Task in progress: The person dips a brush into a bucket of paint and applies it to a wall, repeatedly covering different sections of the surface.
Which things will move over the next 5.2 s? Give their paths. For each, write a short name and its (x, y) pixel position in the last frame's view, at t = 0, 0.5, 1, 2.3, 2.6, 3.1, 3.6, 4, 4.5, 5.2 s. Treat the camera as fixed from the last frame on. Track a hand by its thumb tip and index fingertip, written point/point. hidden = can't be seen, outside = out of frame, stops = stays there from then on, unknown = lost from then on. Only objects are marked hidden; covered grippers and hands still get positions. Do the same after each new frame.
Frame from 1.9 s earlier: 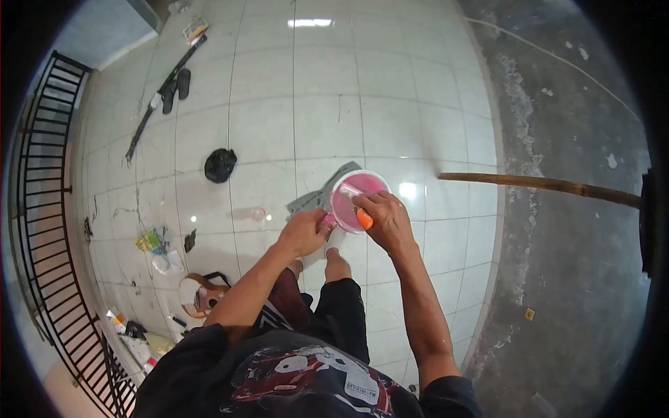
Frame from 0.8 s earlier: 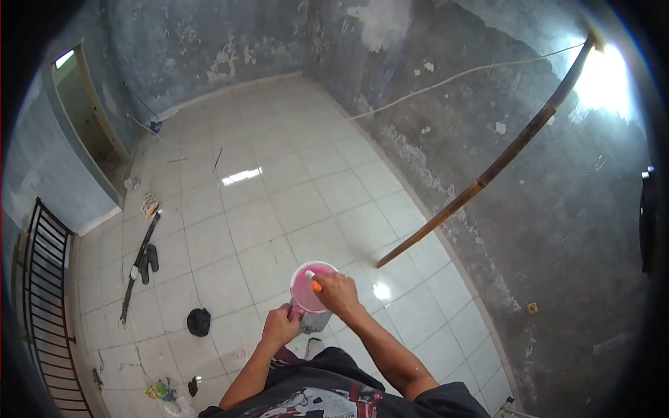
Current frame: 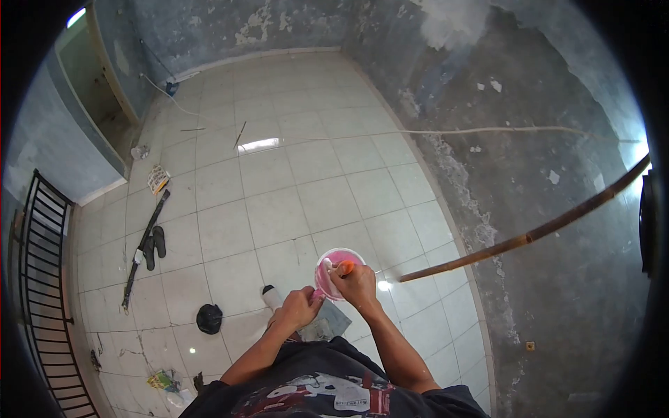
pink plastic paint dipper with handle: (339, 272) (280, 194) (255, 132) (250, 53) (267, 46) (318, 38) (350, 47) (367, 47) (386, 51) (417, 64)
paintbrush with orange handle: (338, 268) (286, 185) (257, 127) (252, 49) (269, 43) (316, 35) (352, 43) (369, 42) (389, 47) (423, 60)
left hand: (323, 296)/(310, 300) (266, 215)/(257, 221) (243, 149)/(235, 156) (240, 58)/(236, 63) (255, 51)/(250, 55) (305, 39)/(300, 41) (337, 45)/(333, 46) (356, 44)/(352, 46) (374, 47)/(371, 48) (404, 60)/(401, 59)
right hand: (333, 270)/(341, 273) (284, 188)/(286, 185) (254, 128)/(256, 127) (250, 48)/(252, 50) (267, 39)/(269, 45) (315, 35)/(317, 35) (350, 42)/(353, 44) (368, 40)/(366, 44) (389, 45)/(390, 49) (422, 59)/(425, 61)

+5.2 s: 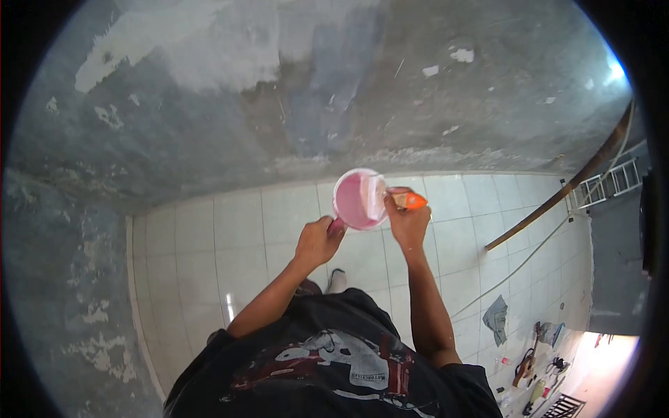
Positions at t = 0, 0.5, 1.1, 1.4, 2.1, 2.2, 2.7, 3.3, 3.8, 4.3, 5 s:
pink plastic paint dipper with handle: (360, 199) (370, 185) (364, 160) (373, 154) (395, 154) (394, 154) (394, 151) (397, 153) (389, 151) (389, 151) (401, 139)
paintbrush with orange handle: (391, 198) (372, 179) (364, 159) (380, 149) (404, 150) (402, 151) (397, 153) (400, 148) (392, 154) (393, 149) (430, 137)
left hand: (343, 228)/(331, 230) (352, 209)/(342, 211) (345, 181)/(336, 181) (355, 172)/(347, 173) (382, 173)/(372, 176) (380, 173)/(370, 176) (380, 171)/(371, 174) (381, 172)/(371, 175) (372, 169)/(361, 172) (373, 170)/(363, 172) (388, 156)/(375, 162)
right hand: (388, 198)/(392, 192) (368, 180)/(369, 175) (366, 157)/(360, 151) (378, 153)/(379, 149) (399, 150)/(403, 151) (398, 151)/(403, 152) (396, 156)/(396, 151) (398, 148)/(400, 145) (399, 157)/(395, 152) (393, 153)/(392, 149) (430, 138)/(433, 135)

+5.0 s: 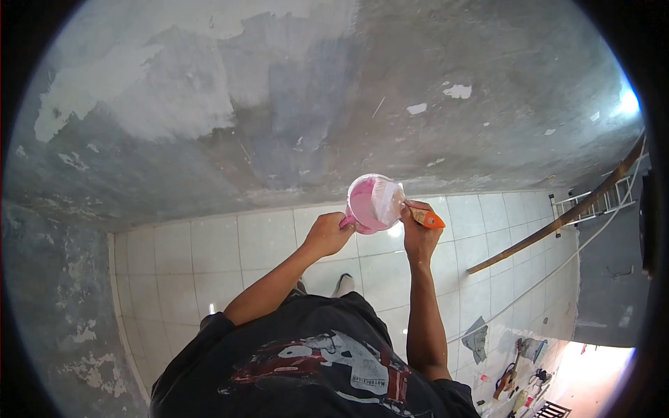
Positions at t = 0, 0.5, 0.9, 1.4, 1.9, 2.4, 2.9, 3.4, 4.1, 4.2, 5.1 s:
pink plastic paint dipper with handle: (372, 204) (392, 168) (391, 159) (397, 127) (408, 119) (408, 132) (394, 154) (361, 185) (288, 225) (288, 222) (296, 212)
paintbrush with orange handle: (405, 207) (428, 167) (425, 157) (429, 100) (437, 75) (487, 50) (419, 103) (464, 90) (379, 176) (382, 170) (450, 155)
left hand: (355, 225)/(341, 230) (375, 189)/(363, 195) (375, 181)/(364, 187) (378, 141)/(367, 154) (392, 136)/(382, 149) (393, 150)/(380, 160) (385, 168)/(376, 174) (354, 205)/(345, 211) (280, 250)/(275, 257) (280, 245)/(275, 252) (285, 239)/(280, 246)
right hand: (405, 209)/(409, 204) (428, 172)/(431, 164) (427, 163)/(429, 155) (436, 107)/(435, 97) (446, 79)/(444, 72) (490, 55)/(490, 48) (426, 107)/(422, 102) (471, 98)/(473, 90) (383, 174)/(384, 175) (389, 169)/(390, 170) (460, 162)/(460, 162)

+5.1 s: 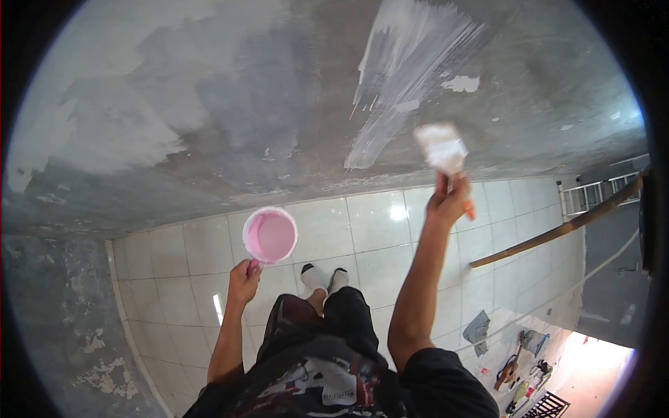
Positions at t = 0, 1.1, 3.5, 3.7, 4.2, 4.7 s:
pink plastic paint dipper with handle: (270, 235) (254, 231) (217, 227) (219, 231) (223, 238) (221, 237)
paintbrush with orange handle: (450, 165) (486, 86) hidden (540, 28) (403, 165) hidden
left hand: (259, 267)/(255, 274) (236, 261)/(230, 269) (205, 258)/(203, 268) (206, 260)/(203, 271) (207, 268)/(206, 276) (211, 267)/(208, 277)
right hand: (462, 176)/(462, 172) (501, 91)/(500, 90) unknown

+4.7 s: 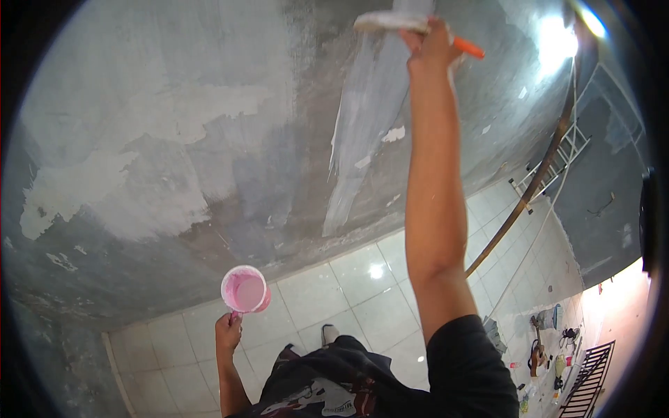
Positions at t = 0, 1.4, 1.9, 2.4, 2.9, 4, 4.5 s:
pink plastic paint dipper with handle: (245, 289) (230, 295) (231, 293) (227, 301) (223, 296) (215, 296) (209, 308)
paintbrush with orange handle: (418, 28) outside (427, 24) hidden (386, 140) (428, 24) (343, 194)
left hand: (239, 316)/(238, 326) (226, 321)/(225, 328) (223, 317)/(222, 325) (223, 325)/(224, 333) (216, 320)/(214, 329) (208, 317)/(205, 325) (199, 328)/(197, 335)
right hand: (437, 22)/(430, 19) outside (435, 12)/(434, 18) unknown

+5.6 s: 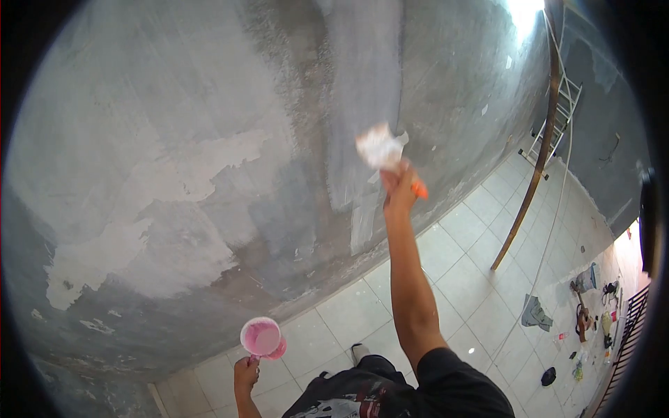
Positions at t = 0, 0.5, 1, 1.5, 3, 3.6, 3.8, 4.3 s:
pink plastic paint dipper with handle: (262, 338) (262, 325) (269, 326) (270, 320) (277, 326) (278, 324) (275, 325) (271, 330)
paintbrush with orange handle: (392, 161) (435, 9) (442, 10) (435, 52) hidden (417, 171) (427, 79) outside
left hand: (257, 360)/(257, 368) (259, 349)/(258, 356) (264, 349)/(264, 357) (264, 343)/(264, 351) (272, 351)/(272, 358) (271, 348)/(271, 355) (271, 349)/(271, 355) (268, 353)/(269, 361)
right hand: (405, 165)/(402, 161) outside/(447, 9) (454, 12)/(450, 11) (445, 33)/(447, 42) (457, 4)/(471, 6) (424, 167)/(420, 167) (436, 68)/(439, 72) outside

